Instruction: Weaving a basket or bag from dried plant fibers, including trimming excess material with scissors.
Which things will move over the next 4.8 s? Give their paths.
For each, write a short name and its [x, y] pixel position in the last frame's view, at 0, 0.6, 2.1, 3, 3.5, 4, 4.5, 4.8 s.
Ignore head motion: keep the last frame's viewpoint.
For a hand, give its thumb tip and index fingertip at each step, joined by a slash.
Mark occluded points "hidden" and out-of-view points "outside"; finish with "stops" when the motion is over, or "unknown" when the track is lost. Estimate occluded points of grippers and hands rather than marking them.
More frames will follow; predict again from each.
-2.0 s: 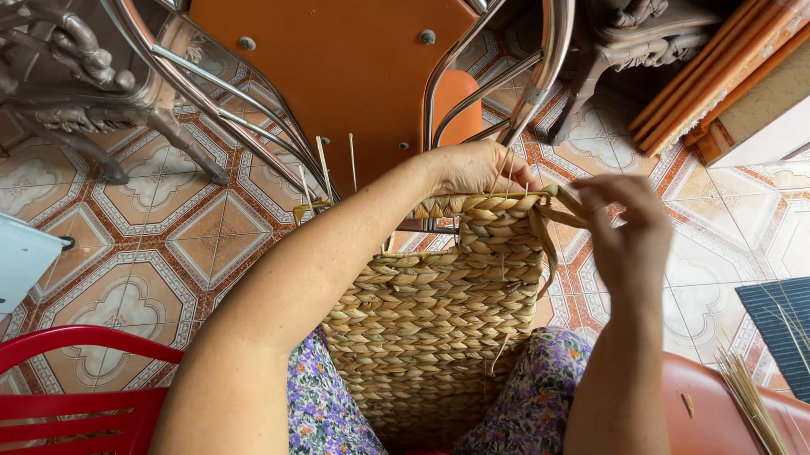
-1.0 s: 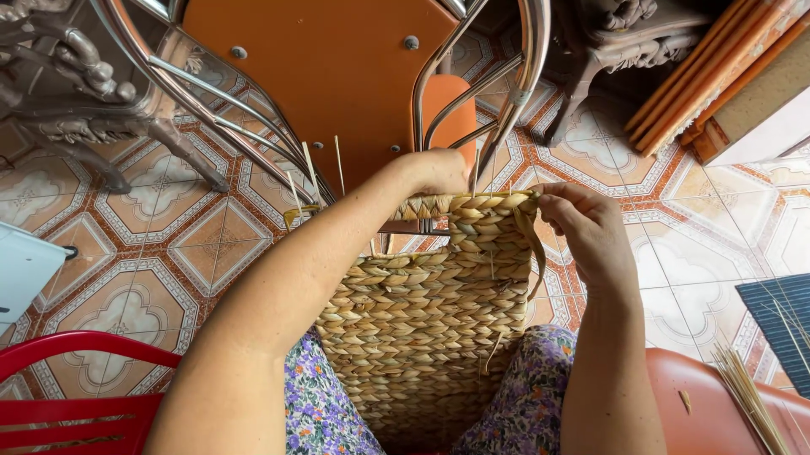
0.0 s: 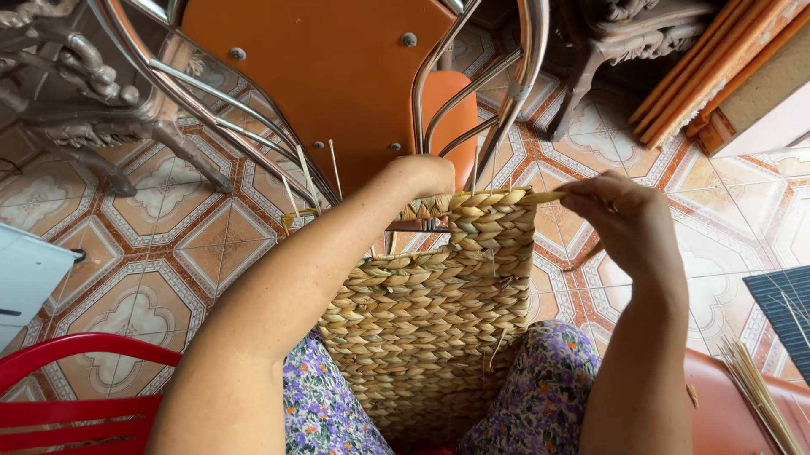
dried fiber weaving strand: [552, 197] [500, 181] hidden [514, 192] [519, 196] [527, 183] [551, 185] [573, 175]
left hand: [444, 222]/[439, 218] [461, 177]/[469, 167] [532, 194]/[522, 194] [499, 179]/[485, 130] [510, 213]/[510, 204] [494, 208]/[506, 182] [504, 226]/[491, 198] [502, 206]/[499, 198]
right hand: [567, 201]/[565, 189] [541, 165]/[506, 175] [553, 165]/[513, 180] [530, 194]/[525, 185] [532, 195]/[530, 191] [599, 167]/[599, 178] [581, 175]/[584, 169] [628, 170]/[618, 176]

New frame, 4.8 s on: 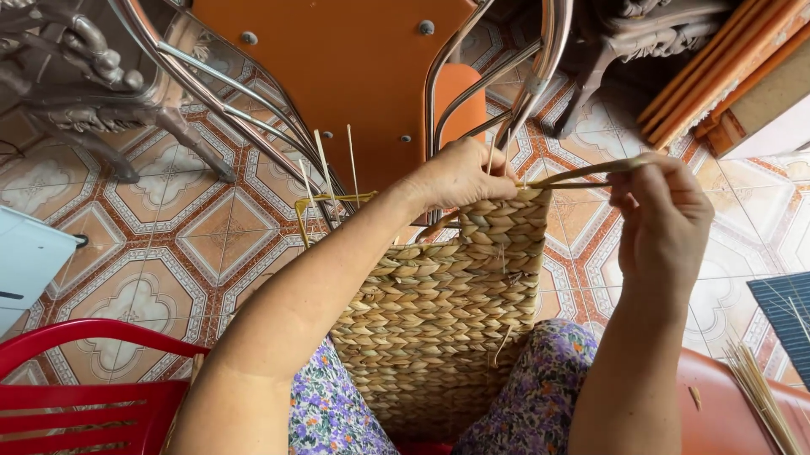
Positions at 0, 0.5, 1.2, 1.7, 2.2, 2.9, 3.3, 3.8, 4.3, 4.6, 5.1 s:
woven fiber basket panel: [437, 310] [435, 313] [425, 312] [419, 316] [425, 312] [420, 310] [417, 310] [417, 308] [425, 307] [430, 310] [432, 309]
dried fiber weaving strand: [589, 171] [581, 209] [522, 194] [491, 193] [441, 230] hidden hidden hidden hidden hidden hidden
left hand: [513, 201]/[509, 193] [512, 195]/[507, 195] [502, 185]/[500, 195] [496, 188]/[511, 184] [413, 178]/[411, 171] [449, 215]/[453, 223] [442, 212]/[449, 218] [464, 208]/[471, 211] [531, 195]/[524, 186] [529, 186]/[523, 180] [526, 189]/[513, 187]
right hand: [646, 167]/[636, 173] [696, 211]/[679, 212] [525, 214]/[543, 220] [506, 198]/[523, 201] [540, 196]/[528, 179] [549, 192]/[537, 177] [537, 203]/[530, 177] [542, 204]/[538, 188] [555, 197]/[547, 191] [559, 193]/[555, 186] [566, 196]/[562, 192]

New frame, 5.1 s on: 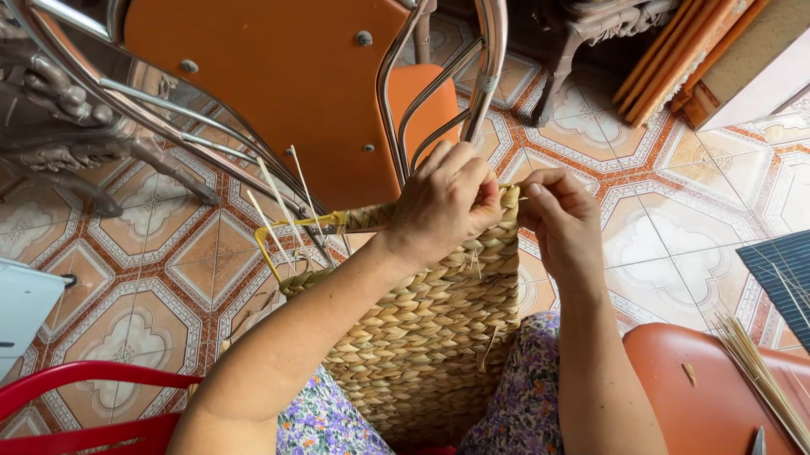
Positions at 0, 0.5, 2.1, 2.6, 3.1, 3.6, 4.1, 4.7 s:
woven fiber basket panel: [413, 313] [409, 313] [405, 297] [398, 323] [404, 312] [397, 317] [399, 320] [408, 309]
large metal scissors: [759, 444] [759, 444] hidden hidden outside [658, 433] [603, 411] [486, 236]
left hand: [492, 185]/[478, 184] [493, 189]/[479, 186] [421, 201]/[428, 182] [422, 191]/[421, 180] [478, 163]/[462, 162] [455, 132]/[444, 136] [457, 129]/[448, 127] [477, 146]/[474, 144]
right hand: [535, 187]/[531, 184] [520, 202]/[517, 179] [747, 395]/[756, 395] unknown

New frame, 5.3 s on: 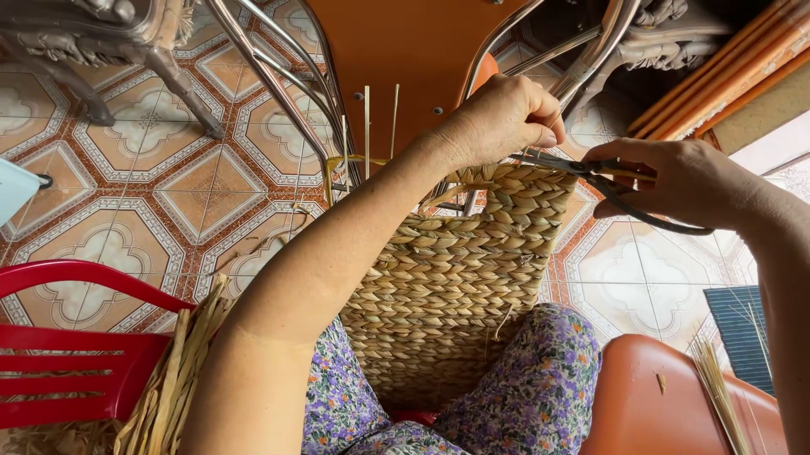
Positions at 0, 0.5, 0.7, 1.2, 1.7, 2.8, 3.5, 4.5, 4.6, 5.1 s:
woven fiber basket panel: [445, 276] [445, 275] [444, 278] [438, 280] [441, 279] [440, 281] [463, 271] [470, 284] [474, 283] [445, 283]
large metal scissors: [590, 169] [611, 168] [586, 231] [525, 236] [520, 224] [508, 213] [630, 278] [612, 272] [638, 280] [705, 446]
left hand: [555, 142]/[559, 137] [535, 113]/[538, 67] [514, 141]/[517, 139] [516, 172]/[505, 182] [515, 166]/[503, 167] [534, 150]/[519, 161] [570, 175]/[580, 145] [498, 234]/[496, 238] [490, 248]/[491, 249] [462, 223]/[467, 211]
right hand: [594, 213]/[595, 163] [614, 212]/[626, 165] [561, 250]/[590, 207] [537, 249]/[524, 210] [528, 243]/[526, 199] [517, 246]/[515, 182] [602, 294]/[638, 267] [589, 284]/[608, 251] [600, 296]/[631, 263] outside

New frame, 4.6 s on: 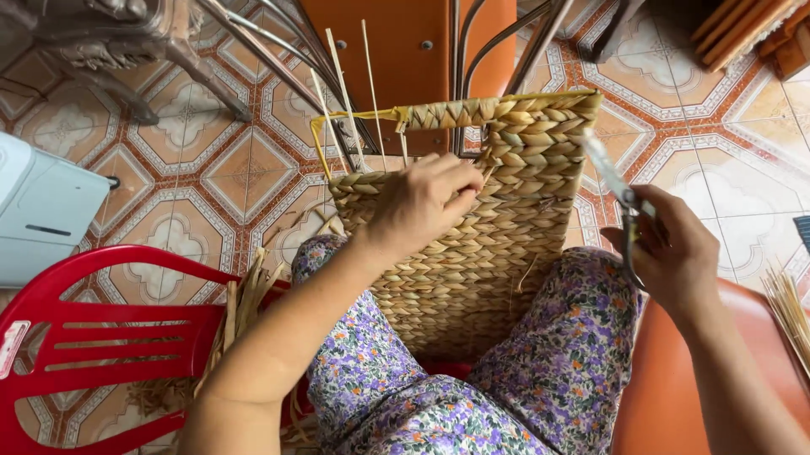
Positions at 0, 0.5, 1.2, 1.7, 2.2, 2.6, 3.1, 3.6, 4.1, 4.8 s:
woven fiber basket panel: [462, 227] [438, 230] [441, 234] [443, 230] [438, 228] [439, 222] [439, 222] [439, 219] stops
large metal scissors: [629, 202] [753, 389] [726, 389] stops
left hand: [476, 190]/[475, 190] [445, 169]/[449, 156] [459, 176]/[452, 175] [458, 169]/[453, 168] [451, 164]/[448, 180] [453, 156]/[450, 167] [419, 126]/[435, 123] [456, 172]/[473, 168] [453, 164]/[469, 165] [445, 168]/[450, 166]
right hand: [605, 232]/[636, 192] [747, 405]/[780, 415] [482, 190]/[475, 174] [479, 182]/[477, 174] [469, 180]/[478, 177] [477, 215]/[459, 172] [480, 211]/[469, 173] [474, 211]/[462, 168] [479, 207]/[466, 171] [551, 183]/[558, 174]

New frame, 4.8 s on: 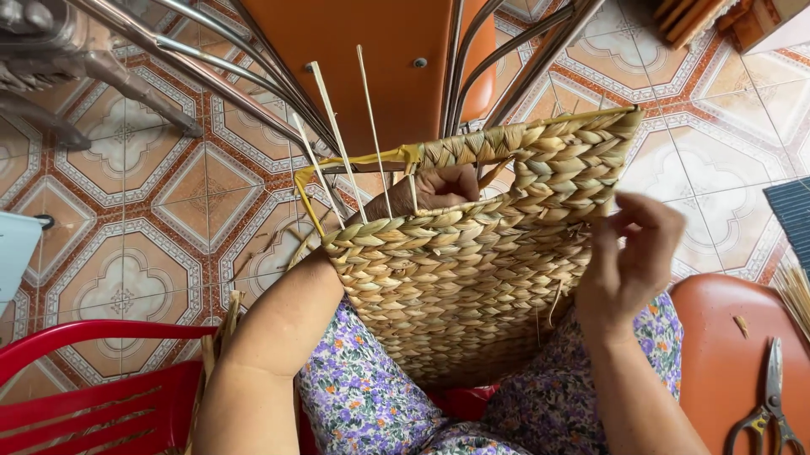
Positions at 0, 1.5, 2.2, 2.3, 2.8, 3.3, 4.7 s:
woven fiber basket panel: [456, 253] [502, 348] [482, 308] [484, 310] [478, 297] [483, 309] [486, 324]
large metal scissors: [772, 402] outside [684, 289] [681, 288] [686, 285] [655, 272] [500, 290]
left hand: [464, 202]/[469, 199] [456, 309]/[439, 302] [591, 264]/[581, 269] [599, 269]/[590, 273] [592, 347]/[610, 341] [555, 237]/[544, 247] [430, 301]/[428, 293]
right hand: [596, 216]/[606, 207] outside [690, 314]/[698, 265] [688, 307]/[693, 263] [688, 300]/[699, 263] [668, 281]/[668, 250] [539, 308]/[510, 271]

